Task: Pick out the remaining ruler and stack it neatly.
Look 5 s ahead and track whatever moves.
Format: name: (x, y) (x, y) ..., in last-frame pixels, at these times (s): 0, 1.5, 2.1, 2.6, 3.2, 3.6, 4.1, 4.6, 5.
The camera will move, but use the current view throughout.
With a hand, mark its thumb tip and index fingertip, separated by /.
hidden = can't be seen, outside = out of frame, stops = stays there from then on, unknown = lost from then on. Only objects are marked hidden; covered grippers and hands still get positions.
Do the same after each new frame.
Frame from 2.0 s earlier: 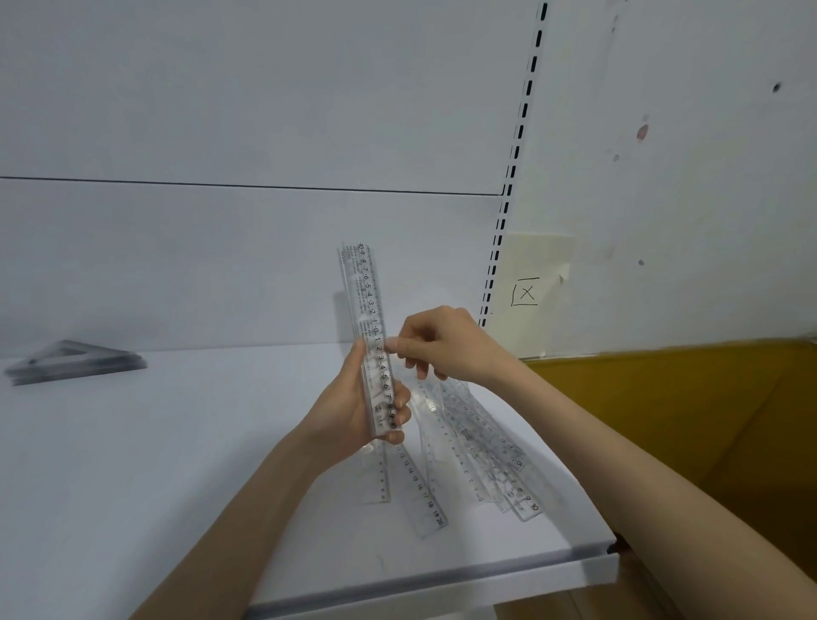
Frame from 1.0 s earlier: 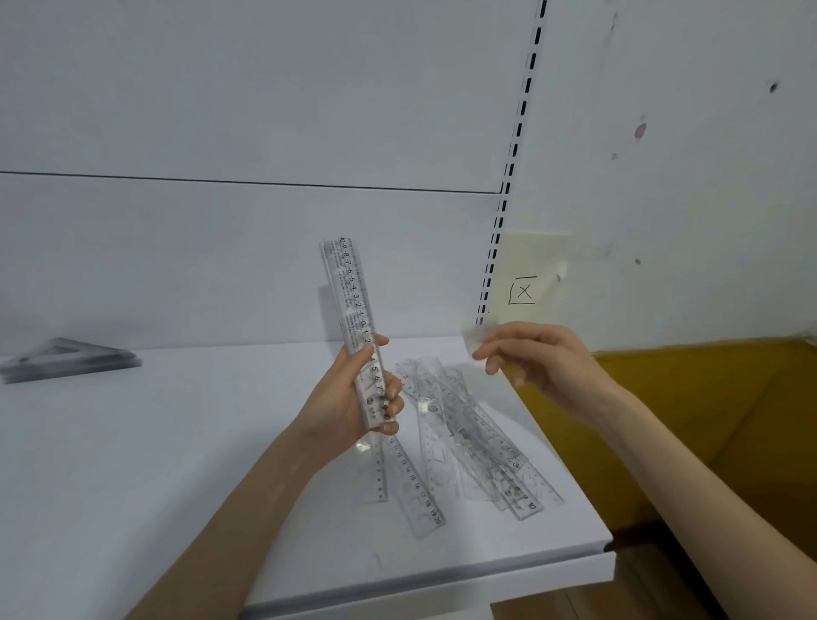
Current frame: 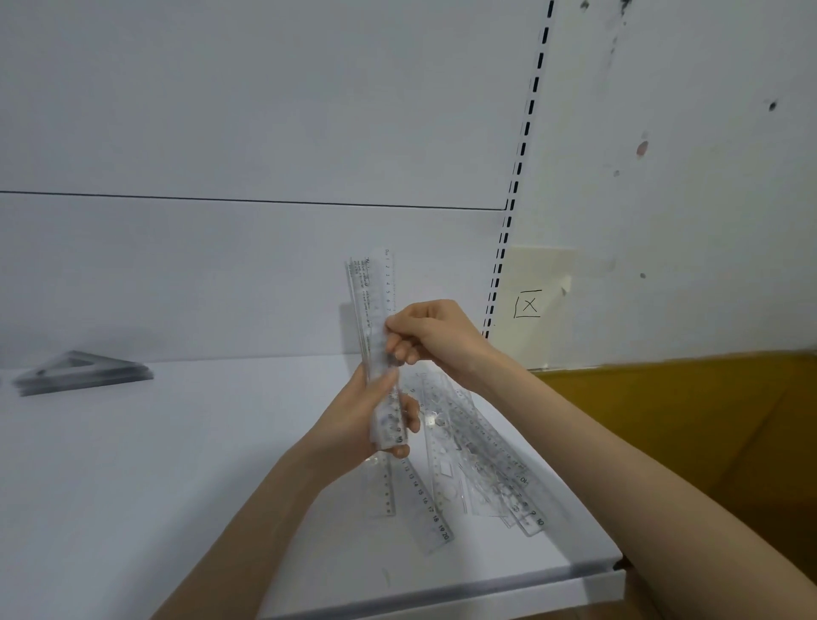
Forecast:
bundle of clear rulers: (373, 354) (367, 353) (375, 355) (380, 358) (371, 356) (367, 353) (366, 356) (303, 329) (310, 334)
clear stencil ruler: (440, 460) (465, 353) (442, 365) (403, 378) (391, 344) (383, 353) (379, 356) hidden hidden
clear numbered ruler: (419, 495) (419, 495) (419, 495) (419, 495) (419, 495) (419, 495) (419, 495) (416, 485) (427, 473)
left hand: (406, 366)/(412, 361) (402, 377)/(402, 361) (409, 375)/(411, 365) (418, 433)/(415, 372) (370, 350)/(420, 377) (365, 348)/(416, 379) (368, 347)/(415, 360) (323, 333)/(332, 331) (331, 336)/(338, 333)
right hand: (389, 322)/(387, 339) (481, 366)/(476, 373) (442, 371)/(461, 321) (413, 389)/(405, 365) (408, 362)/(405, 365) (387, 362)/(397, 364) (379, 357)/(386, 348) (373, 459)/(407, 435) (380, 455)/(409, 444)

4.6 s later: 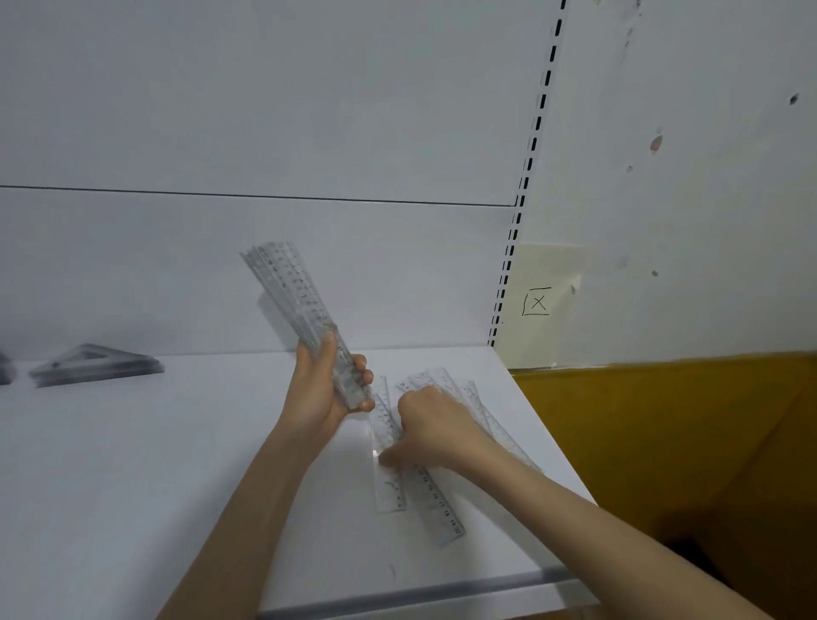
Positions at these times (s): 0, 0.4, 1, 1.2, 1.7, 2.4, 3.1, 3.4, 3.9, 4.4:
bundle of clear rulers: (311, 325) (318, 329) (360, 345) (362, 345) (357, 344) (293, 326) (323, 335) (326, 375) (325, 400) (354, 400)
clear numbered ruler: (423, 482) (434, 469) (394, 335) (381, 338) (369, 335) hidden hidden hidden hidden hidden
clear stencil ruler: (386, 447) (386, 447) (386, 447) (386, 447) (386, 447) (389, 449) (410, 554) outside outside (548, 556)
left hand: (331, 329)/(340, 326) (339, 332)/(346, 329) (366, 340)/(397, 344) (372, 342)/(402, 343) (380, 352)/(392, 337) (333, 336)/(326, 334) (363, 342)/(357, 336) (370, 381)/(365, 376) (369, 412)/(360, 393) (393, 419)/(390, 393)
right hand: (380, 455)/(414, 431) (387, 451)/(416, 440) (399, 311)/(399, 330) (387, 313)/(389, 329) (370, 308)/(381, 323) (377, 442)/(397, 415) (392, 500)/(425, 489) (401, 537)/(458, 505) (455, 602)/outside (488, 457)/(478, 484)

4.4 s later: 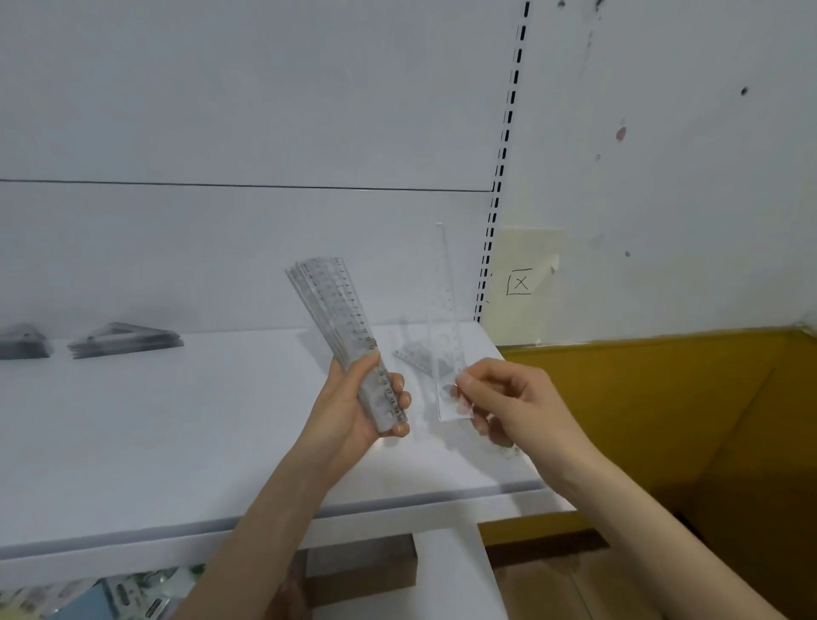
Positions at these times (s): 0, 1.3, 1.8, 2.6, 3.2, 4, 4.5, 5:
bundle of clear rulers: (351, 344) (390, 297) (388, 309) (386, 311) (398, 309) (388, 309) (395, 306) (397, 308)
clear plastic ruler: hidden (472, 379) (471, 373) (404, 301) (408, 308) hidden hidden hidden
clear plastic ruler: hidden hidden hidden hidden hidden (456, 348) (420, 301) (412, 302)
left hand: (384, 356)/(381, 340) (419, 310)/(413, 299) (413, 317)/(409, 312) (391, 304)/(424, 321) (426, 328)/(424, 306) (417, 326)/(410, 312) (414, 315)/(426, 306) (420, 318)/(427, 304)
right hand: (458, 380)/(451, 400) (462, 352)/(481, 360) (471, 384)/(479, 381) (410, 326)/(415, 330) (419, 320)/(422, 313) (466, 354)/(467, 357) (424, 314)/(423, 310) (416, 319)/(422, 311)

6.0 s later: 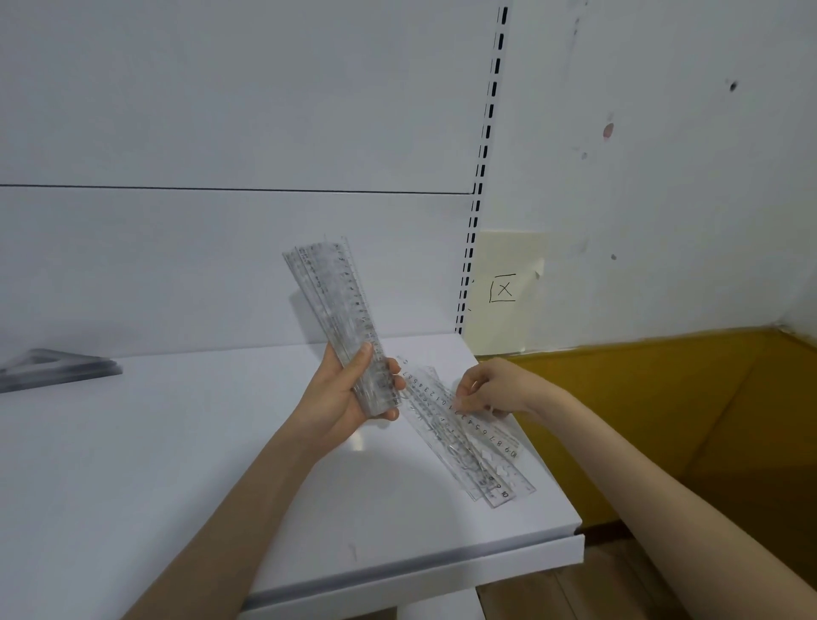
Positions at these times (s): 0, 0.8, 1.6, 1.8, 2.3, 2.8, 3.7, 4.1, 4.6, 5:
bundle of clear rulers: (346, 329) (364, 338) (356, 332) (354, 335) (354, 334) (352, 332) (354, 333) (355, 333) (360, 334) (378, 340)
clear numbered ruler: (475, 417) (428, 395) (383, 324) (381, 332) hidden hidden hidden hidden hidden hidden
clear stencil ruler: hidden hidden hidden hidden (452, 433) (458, 430) (457, 338) (453, 303) (451, 344) (410, 334)
left hand: (374, 347)/(373, 332) (383, 355)/(393, 338) (394, 363)/(392, 335) (393, 362)/(391, 334) (394, 365)/(388, 336) (393, 368)/(383, 334) (394, 369)/(390, 333) (395, 369)/(388, 334) (397, 371)/(392, 335) (413, 382)/(411, 340)
right hand: (455, 408)/(462, 405) (432, 383)/(433, 375) (395, 313)/(394, 336) (384, 314)/(398, 333) (409, 354)/(438, 366) (460, 426)/(469, 411) (450, 335)/(440, 348) (456, 320)/(443, 322) (455, 342)/(464, 317) (415, 319)/(419, 311)

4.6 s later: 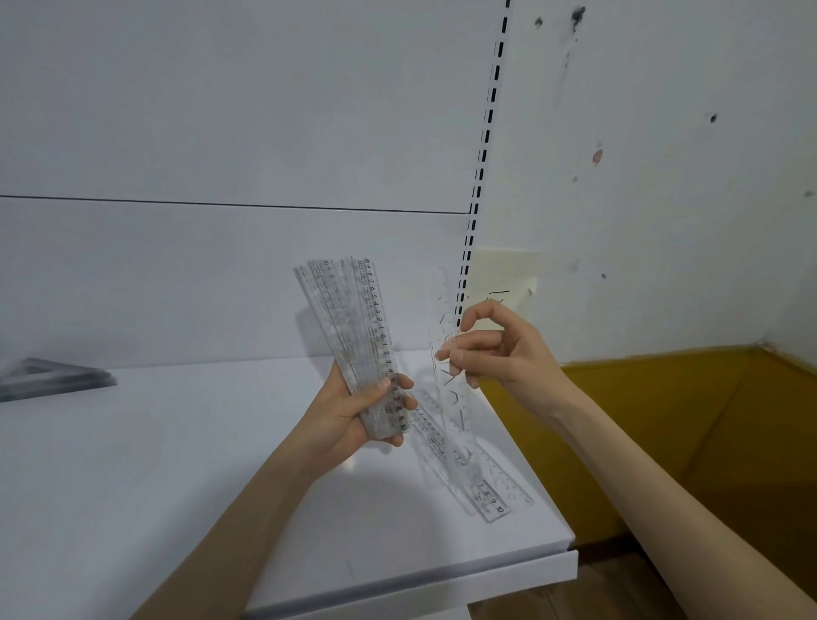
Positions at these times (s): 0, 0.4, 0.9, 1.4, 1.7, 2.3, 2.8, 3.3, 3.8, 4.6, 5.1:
bundle of clear rulers: (359, 349) (377, 355) (369, 352) (339, 347) (342, 347) (345, 347) (348, 346) (356, 346) (359, 350) (366, 357) (346, 344)
clear stencil ruler: (449, 360) (409, 350) (391, 350) hidden hidden hidden hidden hidden hidden hidden hidden
clear stencil ruler: (488, 460) (488, 460) (488, 460) (488, 460) (476, 447) (469, 415) (428, 344) (443, 349) (407, 363) (409, 365) (442, 331)
left hand: (395, 386)/(390, 350) (412, 396)/(409, 355) (401, 387)/(399, 352) (380, 372)/(369, 345) (382, 374)/(371, 345) (384, 376)/(374, 343) (385, 375)/(380, 341) (388, 375)/(386, 349) (404, 386)/(397, 356) (398, 390)/(396, 352) (392, 374)/(384, 344)
right hand: (453, 358)/(461, 334) (414, 335)/(417, 327) (393, 332)/(397, 332) (442, 450)/(459, 423) (452, 427)/(471, 432) (477, 428)/(477, 435) (451, 374)/(447, 376) (422, 379)/(412, 370) (408, 395)/(417, 381) (391, 414)/(393, 340) (431, 311)/(431, 319)

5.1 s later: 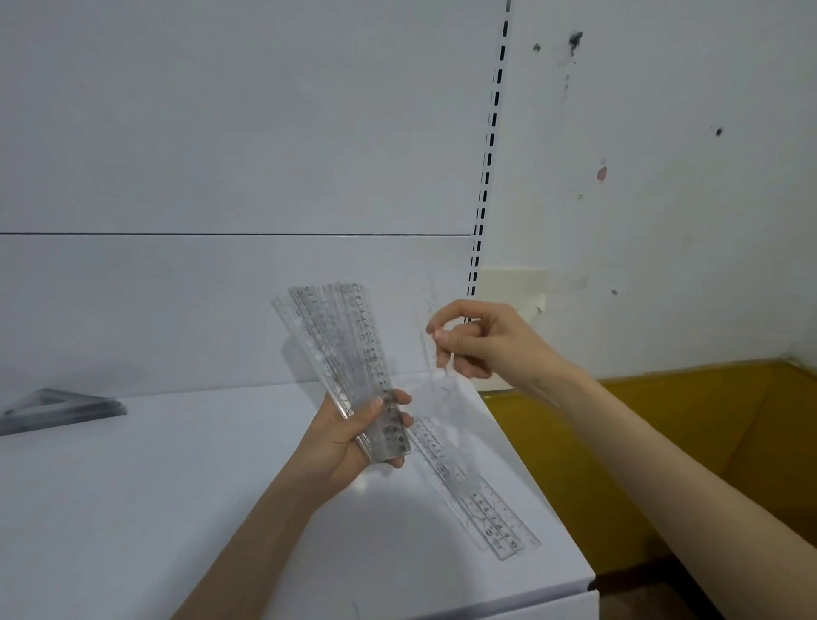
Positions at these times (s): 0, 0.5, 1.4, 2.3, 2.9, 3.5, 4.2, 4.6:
bundle of clear rulers: (351, 372) (361, 380) (349, 378) (366, 385) (354, 379) (348, 379) (368, 382) (362, 384)
clear stencil ruler: (444, 364) (393, 373) hidden hidden hidden hidden hidden hidden
clear ruler with printed symbols: hidden (467, 486) (476, 494) (389, 384) hidden hidden hidden hidden
clear ruler with bold numbers: (467, 493) (467, 493) (467, 493) (467, 493) (467, 493) (479, 477) (445, 351) (393, 368)
left hand: (397, 404)/(389, 370) (393, 401)/(400, 376) (382, 395)/(383, 369) (405, 410)/(400, 380) (386, 401)/(392, 377) (391, 397)/(388, 376) (405, 408)/(407, 389) (400, 403)/(403, 379)
right hand: (436, 337)/(436, 345) (399, 330)/(398, 334) (458, 496)/(480, 478) (390, 372)/(392, 374) (419, 370)/(426, 380) (474, 483)/(496, 458) (447, 373)/(449, 379) (402, 385)/(403, 387)

